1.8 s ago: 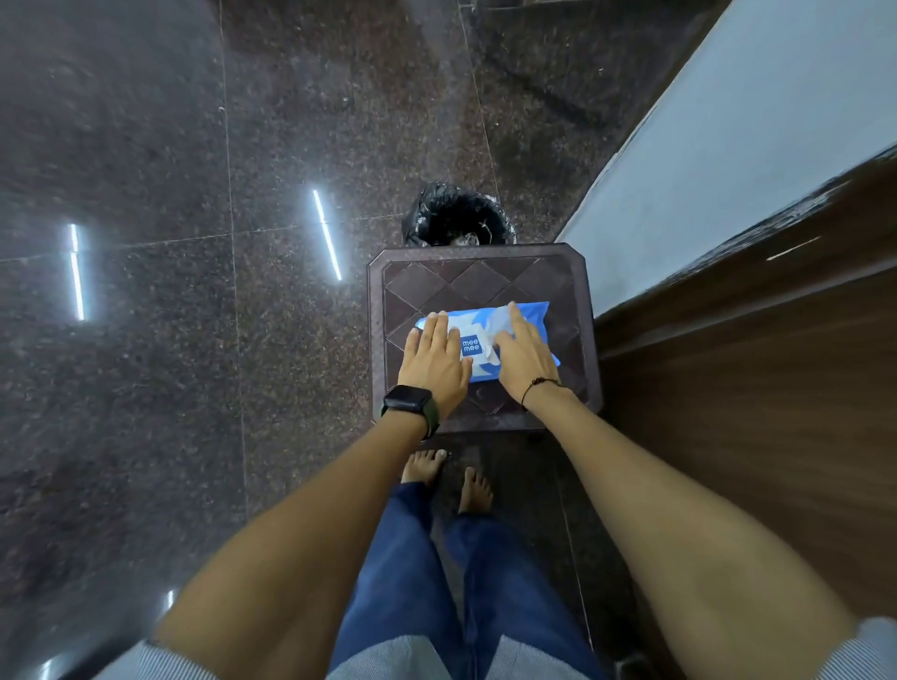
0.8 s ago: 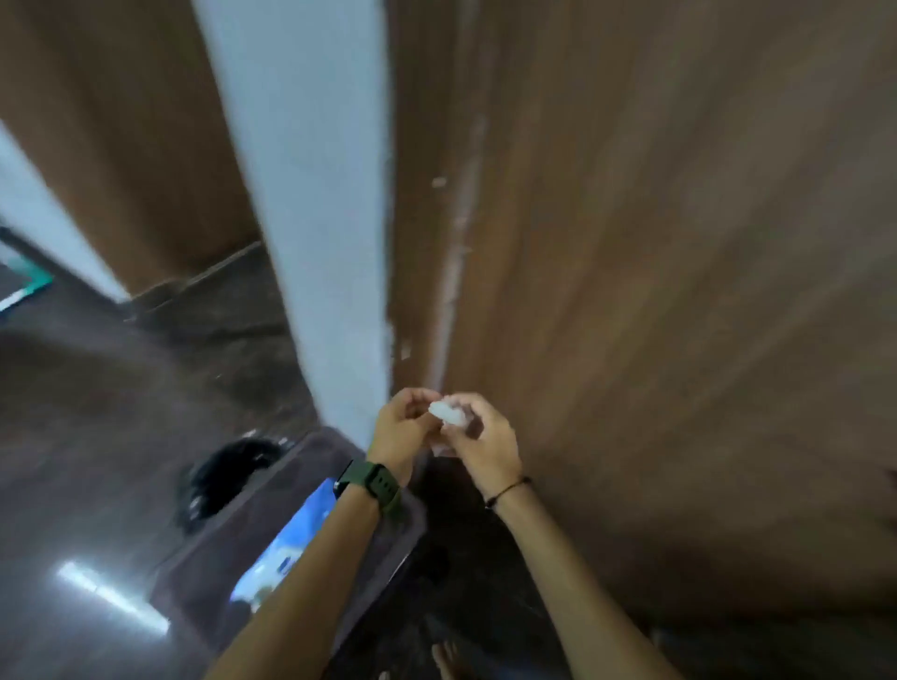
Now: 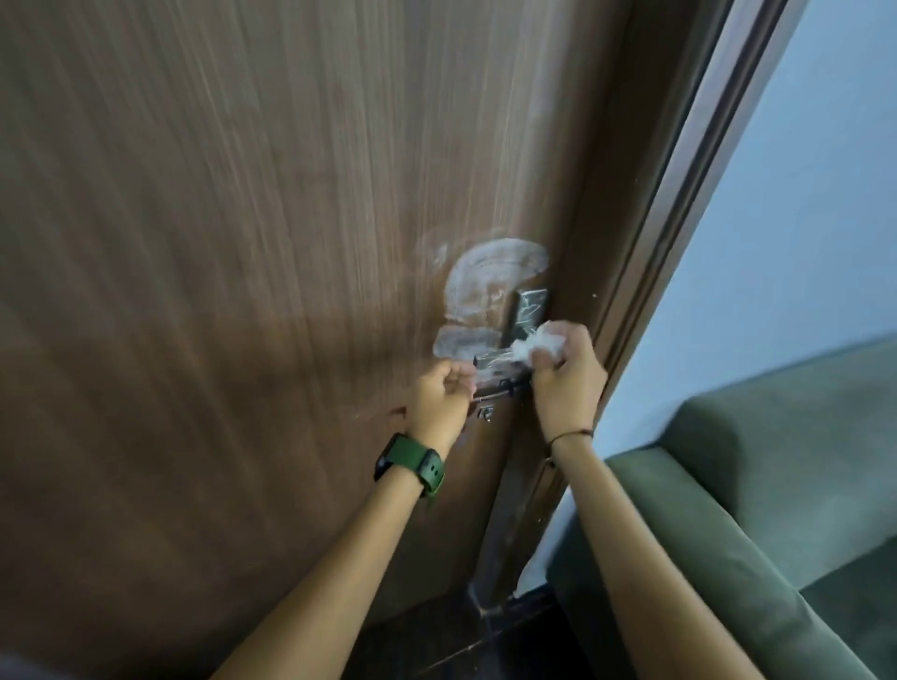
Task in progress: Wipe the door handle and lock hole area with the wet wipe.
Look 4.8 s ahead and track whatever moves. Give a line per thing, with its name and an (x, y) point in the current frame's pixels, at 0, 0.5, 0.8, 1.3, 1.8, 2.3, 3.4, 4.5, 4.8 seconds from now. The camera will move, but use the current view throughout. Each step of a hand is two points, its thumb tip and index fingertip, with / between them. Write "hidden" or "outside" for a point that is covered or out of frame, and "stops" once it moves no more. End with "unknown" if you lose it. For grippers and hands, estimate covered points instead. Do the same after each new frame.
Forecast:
white wet wipe: (538, 346) (537, 338) (537, 343) (530, 328) (545, 337) (545, 353) (556, 360) (541, 339) (527, 345)
left hand: (463, 387)/(479, 375) (479, 346)/(486, 344) (480, 347)/(488, 351) (482, 345)/(486, 357) (484, 342)/(481, 365) (485, 341)/(479, 367) (485, 341)/(483, 358) (483, 338)/(478, 366) (454, 327)/(486, 344)
right hand: (542, 351)/(544, 333) (560, 361)/(543, 358) (560, 365)/(543, 356) (551, 332)/(540, 335) (556, 343)/(535, 345) (542, 359)/(528, 345) (542, 365)/(548, 394) (559, 355)/(545, 341) (546, 363)/(531, 345)

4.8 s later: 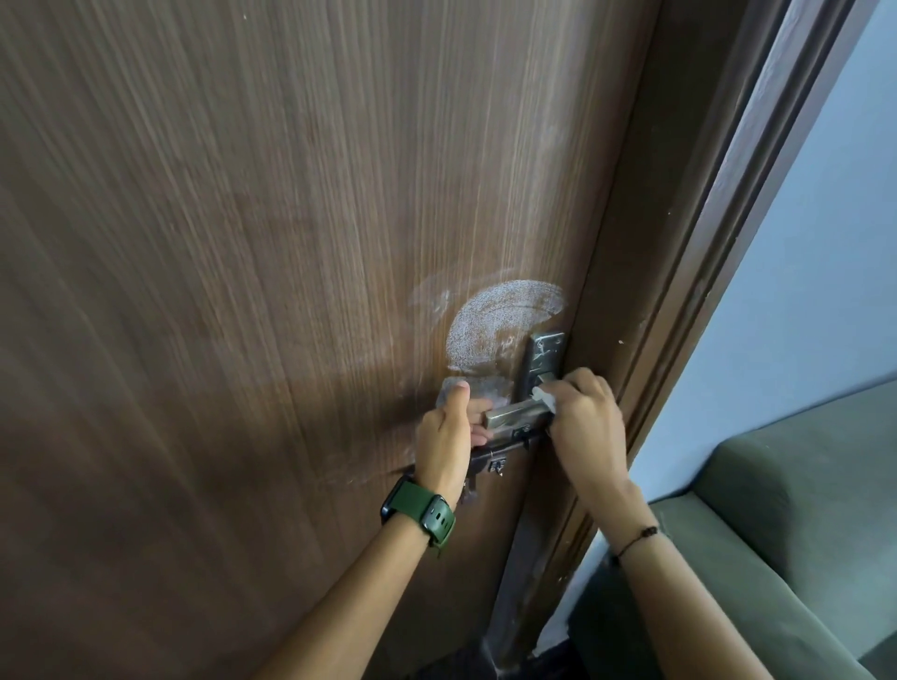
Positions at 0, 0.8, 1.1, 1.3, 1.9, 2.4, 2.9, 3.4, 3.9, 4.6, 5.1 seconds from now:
white wet wipe: (544, 398) (585, 405) (496, 416) (547, 422) (531, 402) (527, 404) (494, 424) (551, 423) (498, 413) (523, 450) (538, 426)
left hand: (460, 384)/(498, 402) (466, 405)/(496, 421) (463, 403)/(491, 418) (467, 410)/(496, 421) (461, 412)/(479, 406) (459, 397)/(483, 392) (476, 415)/(484, 403) (500, 426)/(496, 393) (459, 403)/(467, 383) (490, 406)/(508, 401) (489, 410)/(503, 400)
right hand: (567, 419)/(548, 397) (593, 406)/(586, 393) (502, 428)/(502, 429) (559, 418)/(559, 416) (519, 420)/(522, 396) (509, 419)/(519, 387) (487, 436)/(472, 418) (549, 417)/(550, 405) (544, 406)/(488, 394) (546, 433)/(529, 450) (543, 426)/(554, 406)

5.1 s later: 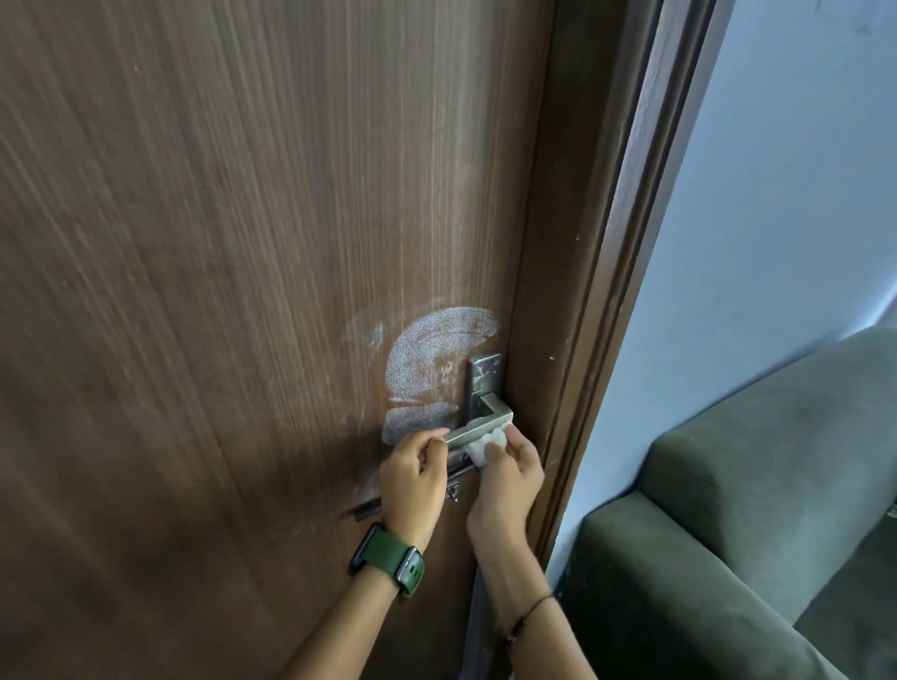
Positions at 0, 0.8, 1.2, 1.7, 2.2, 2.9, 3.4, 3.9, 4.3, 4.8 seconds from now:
white wet wipe: (485, 447) (488, 394) (487, 393) (427, 424) (469, 449) (489, 348) (486, 363) (457, 396) (486, 365) (482, 357)
left hand: (434, 437)/(448, 425) (437, 437)/(449, 430) (429, 433)/(445, 441) (421, 439)/(444, 451) (421, 441)/(435, 429) (431, 440)/(452, 432) (430, 439)/(445, 434) (429, 444)/(448, 448) stops
right hand: (489, 447)/(499, 425) (508, 389)/(495, 405) (513, 403)/(496, 388) (442, 443)/(430, 445) (473, 458)/(467, 439) (510, 354)/(505, 346) (507, 374)/(498, 374) (475, 407)/(474, 411) (514, 367)/(503, 363) (500, 368)/(489, 359)

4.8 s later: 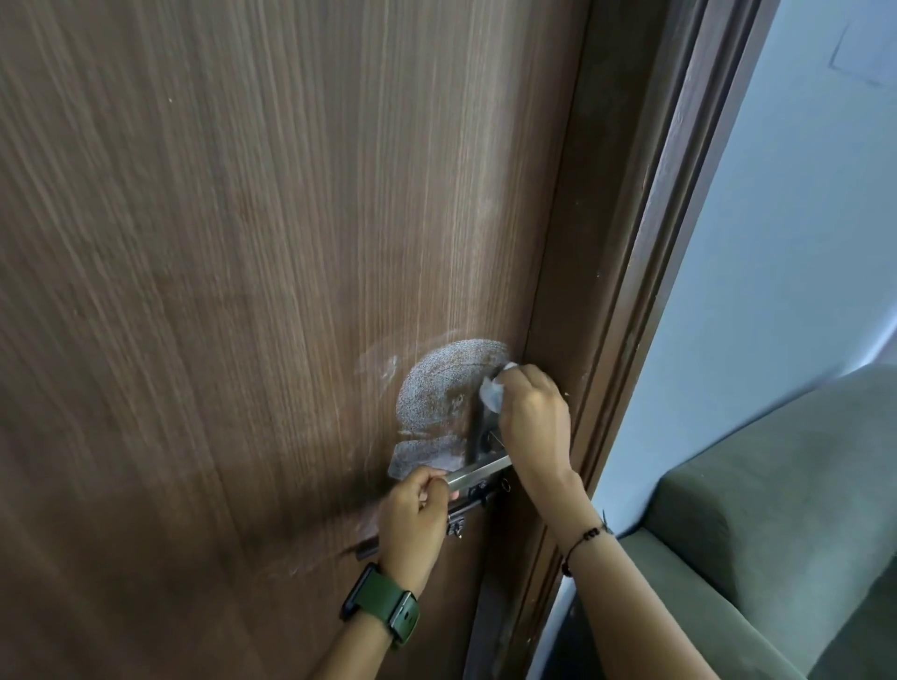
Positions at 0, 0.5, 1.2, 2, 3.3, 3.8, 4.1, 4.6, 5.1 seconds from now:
white wet wipe: (493, 390) (488, 389) (485, 385) (483, 430) (483, 493) (479, 478) (477, 469) (474, 456) (473, 466)
right hand: (512, 402)/(502, 393) (514, 416)/(498, 404) (506, 409)/(492, 389) (503, 421)/(498, 434) (485, 487)/(484, 479) unknown

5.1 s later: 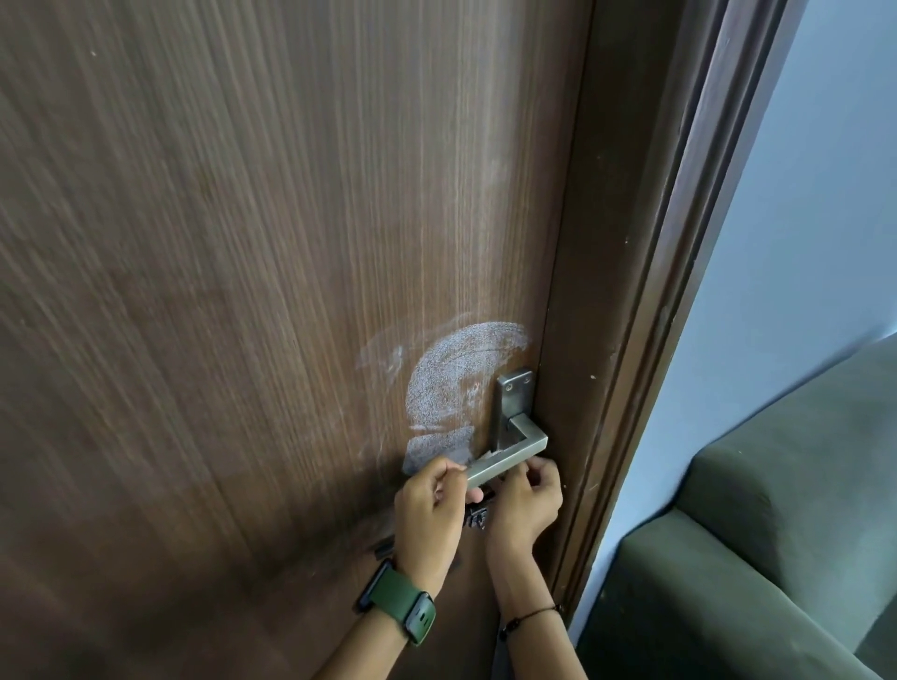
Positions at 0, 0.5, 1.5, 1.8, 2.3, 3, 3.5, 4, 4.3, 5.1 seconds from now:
white wet wipe: (493, 456) (500, 445) (511, 468) (507, 451) (511, 456) (519, 452) (503, 443) (501, 457) (536, 465) (528, 378)
left hand: (458, 471)/(474, 492) (452, 472)/(472, 486) (460, 469)/(470, 499) (465, 469)/(463, 497) (459, 469)/(454, 495) (463, 470)/(457, 496) (465, 468)/(454, 495) (463, 467)/(457, 494) (464, 470)/(456, 499) (462, 476)/(460, 503)
right hand: (520, 465)/(514, 459) (521, 461)/(519, 438) (522, 475)/(519, 471) (520, 471)/(510, 466) (520, 480)/(508, 480) (516, 476)/(511, 474) (496, 447)/(496, 461) (491, 477)/(491, 482) (520, 471)/(513, 468) (547, 391)/(536, 393)

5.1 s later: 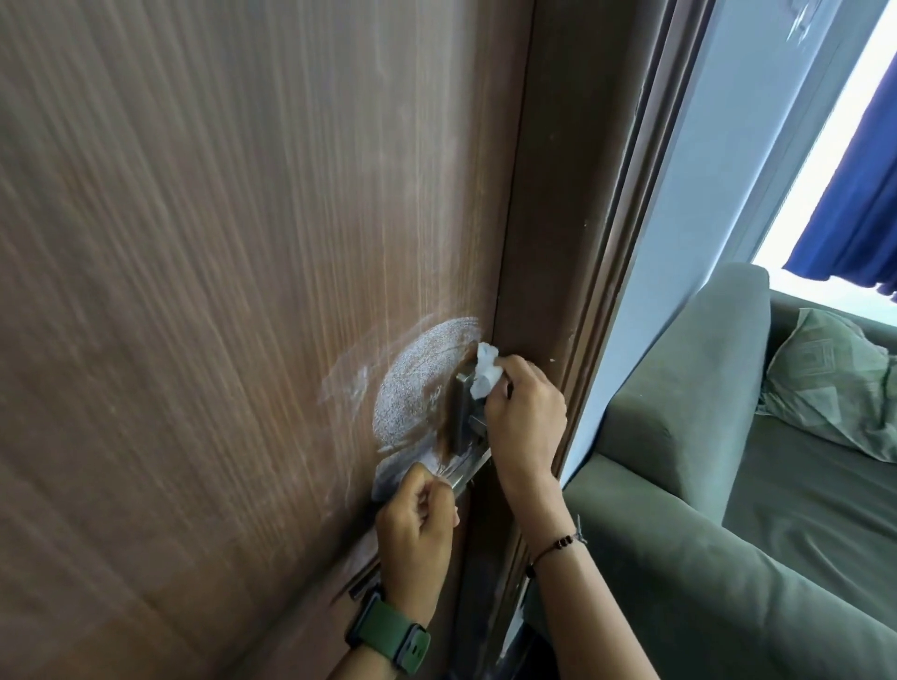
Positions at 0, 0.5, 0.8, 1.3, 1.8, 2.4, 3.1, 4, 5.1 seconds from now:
white wet wipe: (485, 370) (475, 373) (481, 385) (479, 399) (475, 398) (433, 349) (412, 326) (392, 316) (399, 353)
brown wooden door with metal lever handle: (248, 345) (248, 345) (248, 345) (248, 345) (248, 345) (231, 327) (221, 305) (186, 313) (178, 325)
left hand: (436, 486)/(447, 516) (446, 476)/(449, 504) (476, 446)/(469, 454) (488, 450)/(476, 439) (497, 458)/(483, 446) (426, 404)/(421, 399) (410, 380)/(394, 386) (398, 373)/(382, 382) (398, 384)/(387, 388)
right hand: (506, 380)/(495, 383) (492, 369)/(481, 362) (500, 381)/(492, 383) (490, 394)/(480, 382) (487, 397)/(478, 387) (432, 350)/(419, 355) (398, 327)/(391, 329) (377, 310)/(366, 320) (404, 350)/(404, 361)

